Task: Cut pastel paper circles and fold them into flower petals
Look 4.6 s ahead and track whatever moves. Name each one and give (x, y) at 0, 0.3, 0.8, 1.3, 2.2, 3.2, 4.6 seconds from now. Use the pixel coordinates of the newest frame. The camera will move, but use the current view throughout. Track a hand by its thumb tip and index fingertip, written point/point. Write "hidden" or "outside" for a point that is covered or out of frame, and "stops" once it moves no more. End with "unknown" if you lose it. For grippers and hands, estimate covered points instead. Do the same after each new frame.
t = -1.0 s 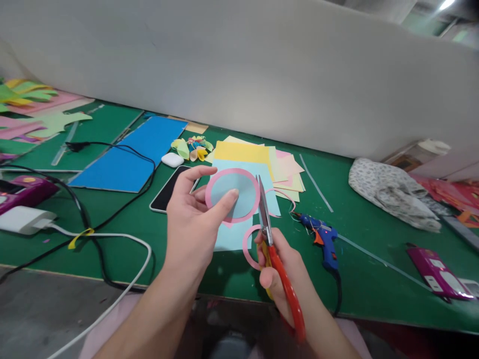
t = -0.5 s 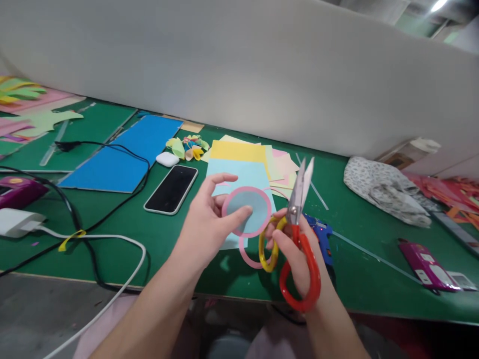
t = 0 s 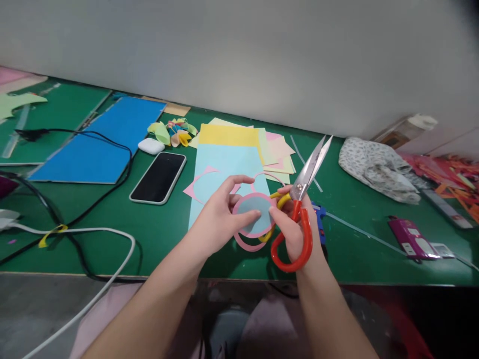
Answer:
scissors with red and yellow handles: (296, 202) (296, 203) (255, 220) (252, 224) stops
light blue paper circle: (253, 215) (252, 205) (221, 181) (224, 183) (227, 184) (222, 182) (221, 181)
pink paper circle: (253, 215) (252, 205) (221, 181) (224, 183) (227, 184) (222, 182) (221, 181)
left hand: (262, 211)/(255, 185) (260, 202)/(244, 177) (226, 178)/(200, 167) (226, 179)/(202, 171) (230, 180)/(204, 172) (224, 179)/(199, 173) (225, 177)/(200, 170)
right hand: (271, 207)/(280, 195) (269, 207)/(279, 196) (228, 244)/(240, 210) (228, 248)/(237, 217) (240, 239)/(238, 218) (227, 251)/(236, 217) (240, 243)/(238, 223)

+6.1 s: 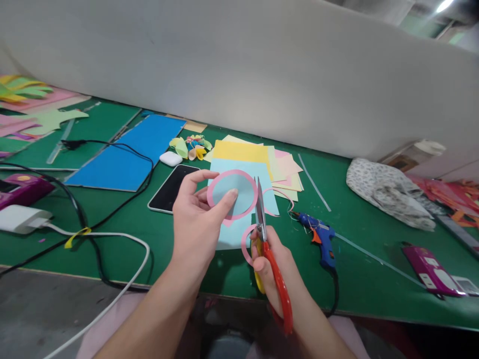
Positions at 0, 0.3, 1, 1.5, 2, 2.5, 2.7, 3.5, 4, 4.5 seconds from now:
scissors with red and yellow handles: (264, 242) (264, 243) (264, 243) (263, 244) (264, 245) (265, 246) (266, 247) (267, 248) (269, 248) (286, 237)
light blue paper circle: (233, 193) (231, 193) (227, 193) (226, 193) (223, 194) (221, 194) (220, 194) (218, 195) (216, 196) (240, 205)
pink paper circle: (233, 194) (231, 194) (227, 194) (226, 194) (223, 194) (221, 194) (220, 195) (218, 196) (216, 196) (240, 205)
left hand: (238, 191)/(217, 177) (238, 191)/(217, 177) (234, 190)/(213, 175) (233, 191)/(214, 174) (231, 190)/(211, 172) (229, 190)/(210, 171) (228, 191)/(209, 171) (225, 192)/(208, 171) (224, 192)/(207, 171) (246, 202)/(231, 184)

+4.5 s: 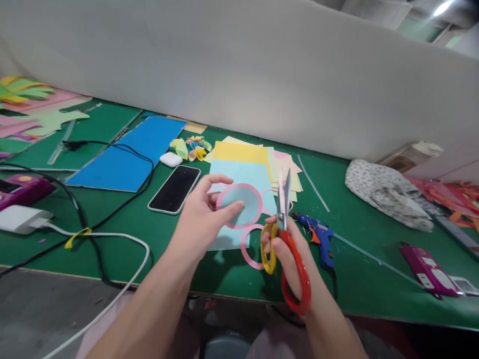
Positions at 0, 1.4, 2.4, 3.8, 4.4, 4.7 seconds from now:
scissors with red and yellow handles: (284, 236) (292, 218) (300, 215) (260, 235) stops
light blue paper circle: (239, 205) (251, 211) (260, 217) (232, 196) stops
pink paper circle: (239, 205) (251, 211) (260, 217) (231, 197) stops
left hand: (245, 202)/(230, 185) (258, 208)/(245, 192) (265, 215)/(253, 198) (237, 195)/(209, 182) stops
right hand: (272, 236)/(267, 225) (272, 222)/(291, 207) (271, 225)/(283, 220) (242, 241)/(242, 235) stops

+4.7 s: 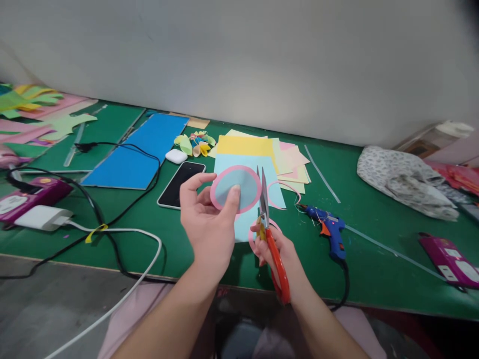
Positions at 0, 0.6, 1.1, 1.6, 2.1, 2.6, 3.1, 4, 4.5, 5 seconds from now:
right hand: (250, 237)/(249, 231) (253, 238)/(250, 235) (256, 239)/(251, 237) (261, 237)/(253, 238) (252, 238)/(246, 233) (251, 239)/(245, 235) (253, 240)/(245, 237) (257, 239)/(248, 241) (254, 242)/(248, 244) (253, 243)/(248, 247)

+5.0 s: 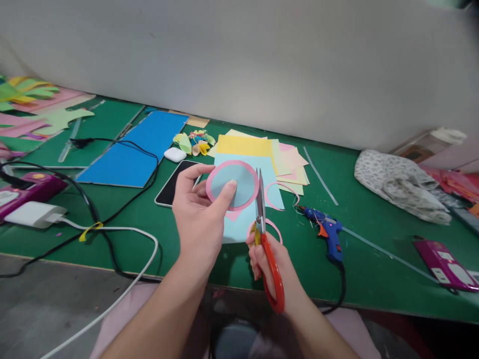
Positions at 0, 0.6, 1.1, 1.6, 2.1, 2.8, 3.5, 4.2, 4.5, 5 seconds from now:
scissors with red and yellow handles: (263, 232) (261, 233) (261, 234) (260, 235) (262, 236) (270, 237) (270, 232) (302, 217) (309, 213) (310, 214)
light blue paper circle: (233, 185) (227, 185) (224, 184) (221, 184) (219, 184) (218, 185) (235, 191) (266, 217) (274, 226) (276, 225)
pink paper circle: (233, 185) (228, 185) (225, 184) (222, 184) (220, 184) (219, 185) (236, 191) (265, 217) (273, 226) (275, 225)
left hand: (237, 183)/(212, 170) (233, 181)/(211, 167) (230, 182)/(208, 165) (229, 182)/(207, 164) (227, 182)/(206, 164) (225, 182)/(205, 164) (240, 187)/(222, 173) (272, 214)/(262, 194) (282, 223)/(275, 204) (274, 210)/(270, 215)
right hand: (253, 243)/(246, 248) (253, 242)/(247, 248) (254, 243)/(250, 250) (249, 242)/(251, 253) (249, 244)/(254, 255) (257, 244)/(260, 253) (264, 238)/(252, 234) (282, 220)/(279, 220) (283, 222)/(286, 213) (284, 224)/(289, 213)

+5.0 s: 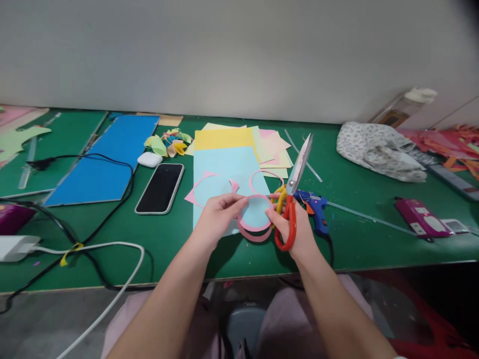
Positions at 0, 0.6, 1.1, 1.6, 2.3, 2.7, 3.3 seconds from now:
scissors with red and yellow handles: (289, 195) (292, 195) (286, 195) (272, 195) (299, 192) (298, 191) (249, 220)
light blue paper circle: (256, 212) (259, 211) (256, 208) (245, 213) stops
pink paper circle: (256, 212) (259, 211) (256, 201) (216, 182) (260, 208) (260, 204) (211, 185)
left hand: (252, 199)/(250, 204) (255, 205)/(251, 194) (251, 200)/(250, 204) (213, 180)/(212, 181) (247, 195)/(249, 207) (266, 202)/(255, 189) (223, 183)/(219, 181)
right hand: (265, 210)/(270, 199) (268, 208)/(273, 198) (270, 208)/(276, 197) (265, 210)/(269, 197) (272, 208)/(283, 194) (274, 203)/(280, 192) (234, 234)/(235, 220)

